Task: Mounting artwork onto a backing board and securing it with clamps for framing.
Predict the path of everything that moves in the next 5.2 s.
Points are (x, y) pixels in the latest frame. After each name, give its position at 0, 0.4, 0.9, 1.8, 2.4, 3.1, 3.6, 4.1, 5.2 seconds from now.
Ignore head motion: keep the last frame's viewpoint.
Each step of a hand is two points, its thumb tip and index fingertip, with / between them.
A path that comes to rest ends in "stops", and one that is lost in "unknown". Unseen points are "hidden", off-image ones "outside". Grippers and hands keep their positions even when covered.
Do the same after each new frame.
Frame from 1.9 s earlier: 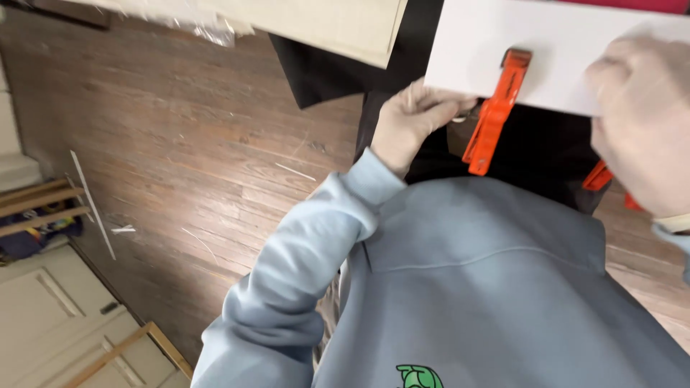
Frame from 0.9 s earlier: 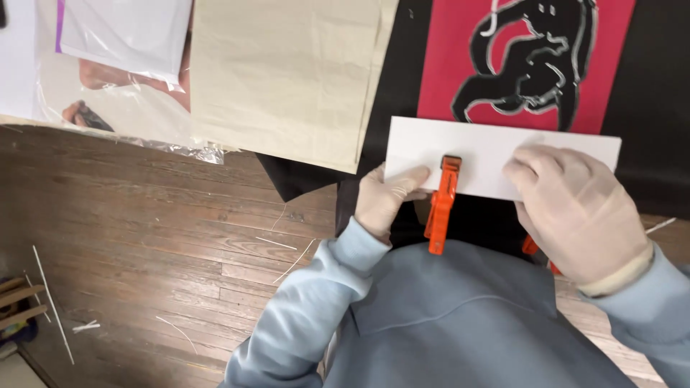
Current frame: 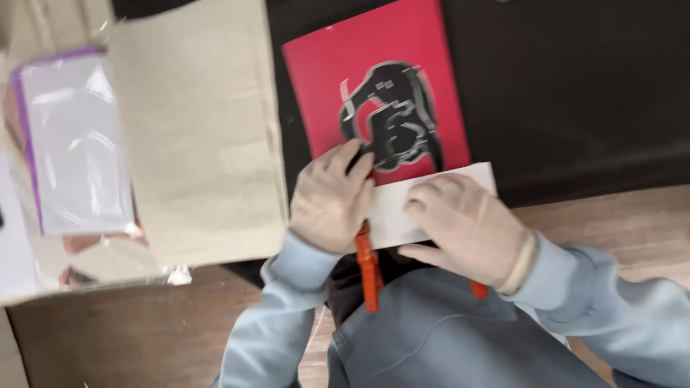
red artwork with black figure: (377, 95) (396, 94) (392, 95) (397, 97) (400, 93) (400, 81) (397, 32) (432, 56) (387, 34)
left hand: (369, 182)/(370, 153) (380, 165)/(382, 152) (343, 142)/(309, 109) (333, 124)/(319, 117) (336, 117)/(319, 111) (333, 119)/(317, 104) (333, 135)/(333, 123) (380, 136)/(352, 115) (383, 131)/(370, 129)
right hand: (409, 250)/(415, 212) (468, 136)/(486, 99) (462, 127)/(484, 80) (469, 123)/(480, 82) (475, 98)/(489, 72) (463, 114)/(473, 91) (464, 106)/(464, 93) outside outside

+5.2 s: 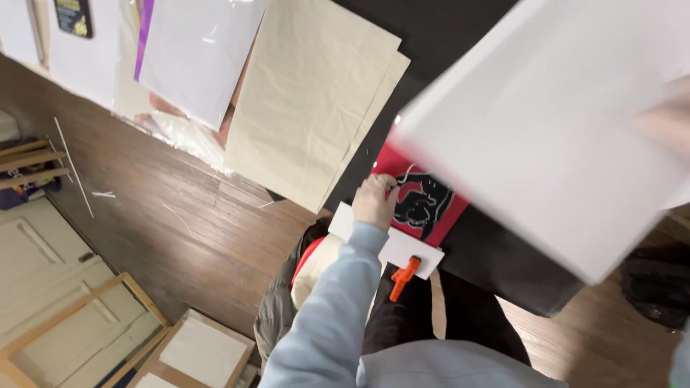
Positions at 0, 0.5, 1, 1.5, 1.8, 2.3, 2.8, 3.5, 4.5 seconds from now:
red artwork with black figure: (420, 196) (440, 123) (441, 137) (442, 125) (417, 99) (418, 168) stops
white paper sheet: (561, 135) (421, 211) (417, 222) (412, 219) (429, 194) (446, 168) (446, 163) (442, 162) (440, 153)
gray cloth: (585, 169) (585, 169) (585, 169) (585, 169) (585, 169) (585, 169) (585, 169) (585, 169) (564, 185)
left hand: (399, 189)/(393, 183) (399, 189)/(393, 181) (392, 190)/(388, 181) (394, 175)/(406, 151) (388, 182)/(390, 153) (380, 168)/(381, 138) (386, 176)/(355, 135) (403, 203)/(409, 170) (436, 204)/(426, 159)
right hand: (599, 134)/(601, 121) (481, 185)/(475, 182) (479, 196)/(476, 193) (483, 206)/(482, 200) (492, 177)/(483, 148) (440, 197)/(435, 165) (433, 189)/(431, 150) (432, 188)/(433, 149) (558, 175)/(549, 151)

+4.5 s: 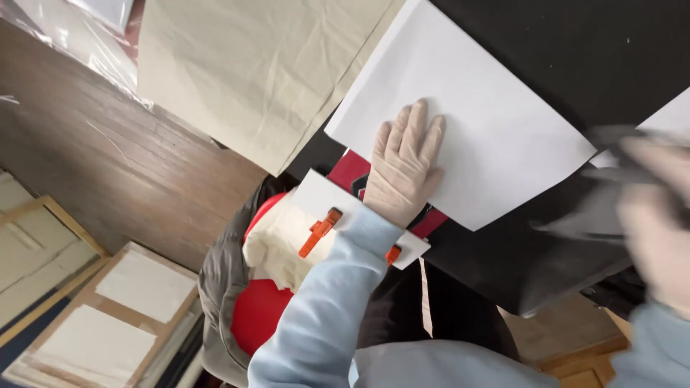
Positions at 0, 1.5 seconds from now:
gray cloth: (615, 189) (501, 139)
left hand: (436, 181)/(437, 122) (439, 178)/(423, 131)
right hand: (628, 183)/(626, 147) (473, 146)/(449, 121)

